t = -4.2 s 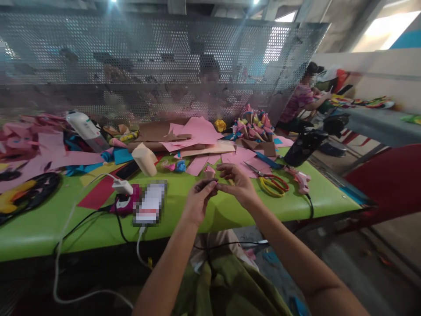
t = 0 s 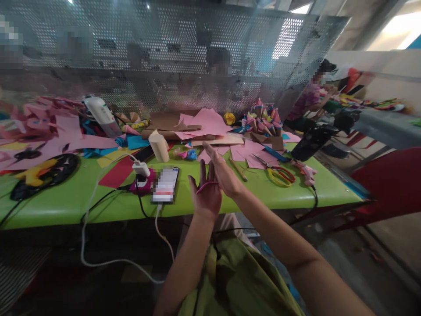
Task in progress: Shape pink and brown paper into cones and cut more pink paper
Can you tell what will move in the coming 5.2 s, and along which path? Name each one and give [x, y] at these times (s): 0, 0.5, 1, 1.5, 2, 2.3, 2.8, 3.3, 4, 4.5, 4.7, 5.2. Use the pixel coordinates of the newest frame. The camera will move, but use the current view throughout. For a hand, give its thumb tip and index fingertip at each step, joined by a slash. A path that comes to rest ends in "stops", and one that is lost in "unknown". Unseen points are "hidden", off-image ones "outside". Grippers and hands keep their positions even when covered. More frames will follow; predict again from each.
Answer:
pink and brown paper cone: [221, 164] [221, 164] [221, 164] [221, 164] [221, 164] [221, 165] [218, 160] [230, 165] [230, 165] [232, 165] stops
thin rolled pink paper strip: [207, 184] [210, 185] [212, 186] [208, 182] [227, 168] [250, 166] [247, 167] [240, 165] [235, 166] [236, 167] stops
left hand: [190, 172]/[204, 157] [187, 179]/[188, 161] [197, 175]/[214, 163] [197, 167]/[215, 158] [212, 163]/[228, 158] [226, 164]/[217, 157] [221, 165]/[218, 159] [232, 174]/[230, 166] [233, 165]/[231, 162] [231, 162]/[232, 167] stops
right hand: [211, 152]/[200, 139] [184, 189]/[183, 167] [200, 146]/[193, 138] [208, 181]/[208, 180] [231, 167]/[232, 168] [250, 160]/[248, 157] [249, 163]/[245, 164] [244, 167]/[241, 167] [240, 167]/[236, 169] stops

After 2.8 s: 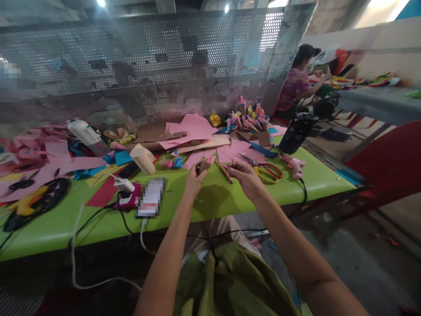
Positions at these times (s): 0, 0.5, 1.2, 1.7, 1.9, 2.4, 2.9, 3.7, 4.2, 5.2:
pink and brown paper cone: [203, 167] [211, 171] [209, 172] [210, 172] [210, 172] [211, 174] [209, 175] stops
thin rolled pink paper strip: [226, 172] [216, 171] [213, 173] [214, 174] [214, 174] [213, 177] stops
left hand: [206, 171]/[204, 165] [213, 181]/[212, 173] [209, 173]/[211, 168] [206, 171]/[213, 174] [205, 171]/[213, 175] [205, 172]/[215, 176] [211, 177]/[213, 182] [204, 175]/[214, 177] [205, 175]/[216, 180] [203, 176]/[215, 183]
right hand: [226, 169]/[225, 168] [220, 173]/[219, 173] [216, 174]/[213, 176] [217, 174]/[214, 176] [217, 175]/[213, 175] [217, 175]/[214, 177] [215, 177]/[213, 179] [215, 180]/[211, 177] [219, 178]/[212, 180] [219, 176]/[214, 180]

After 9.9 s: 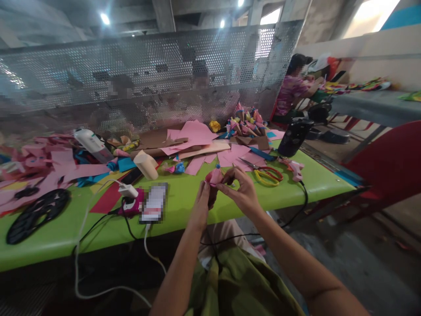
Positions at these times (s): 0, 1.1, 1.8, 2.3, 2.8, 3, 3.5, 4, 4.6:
left hand: [207, 180]/[207, 176] [213, 184]/[215, 182] [215, 188]/[211, 175] [215, 187]/[211, 177] [216, 186]/[214, 180] [215, 187]/[217, 184] [215, 187]/[216, 183] [212, 185]/[215, 187] [211, 184]/[213, 193]
right hand: [216, 183]/[224, 184] [218, 180]/[228, 184] [218, 179]/[228, 184] [220, 178]/[229, 184] [219, 180]/[229, 184] [222, 179]/[230, 184] stops

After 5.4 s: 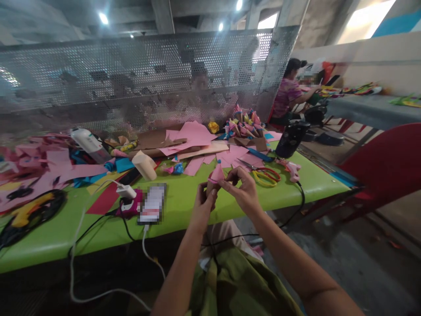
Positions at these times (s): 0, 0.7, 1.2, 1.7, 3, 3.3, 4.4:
crumpled pink paper piece: [168, 170] [168, 170] [168, 170] [168, 170] [168, 170] [170, 171] [204, 189]
left hand: [217, 189]/[212, 188] [212, 187]/[212, 191] [210, 186]/[214, 191] [214, 188]/[214, 193] [183, 181]/[183, 180] [172, 175]/[171, 170] [208, 194]/[204, 188]
right hand: [219, 180]/[228, 184] [219, 180]/[229, 184] [220, 180]/[229, 185] [219, 181]/[227, 185] [215, 187]/[218, 191] [218, 188]/[222, 191] [206, 196]/[209, 192]

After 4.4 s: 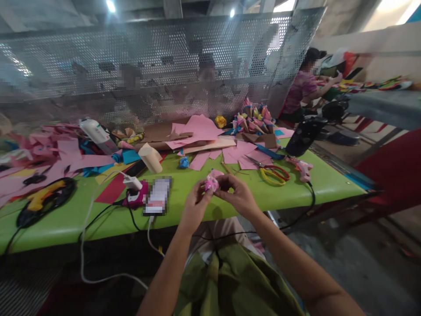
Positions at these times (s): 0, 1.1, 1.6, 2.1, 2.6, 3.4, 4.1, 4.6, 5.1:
crumpled pink paper piece: [210, 184] [209, 190] [209, 191] [209, 191] [209, 190] [200, 180] [202, 180] [203, 184] hidden
left hand: [214, 189]/[210, 183] [215, 192]/[207, 186] [215, 194]/[205, 189] [215, 192]/[203, 189] [214, 192]/[204, 190] [201, 181]/[195, 181] [189, 160]/[202, 157] [190, 169]/[204, 166] unknown
right hand: [212, 191]/[215, 187] [215, 191]/[211, 188] [213, 192]/[211, 191] [215, 191]/[213, 191] [215, 190]/[211, 190] [220, 185]/[221, 180] [204, 201]/[198, 183] [210, 191]/[205, 186] [197, 189]/[198, 163]

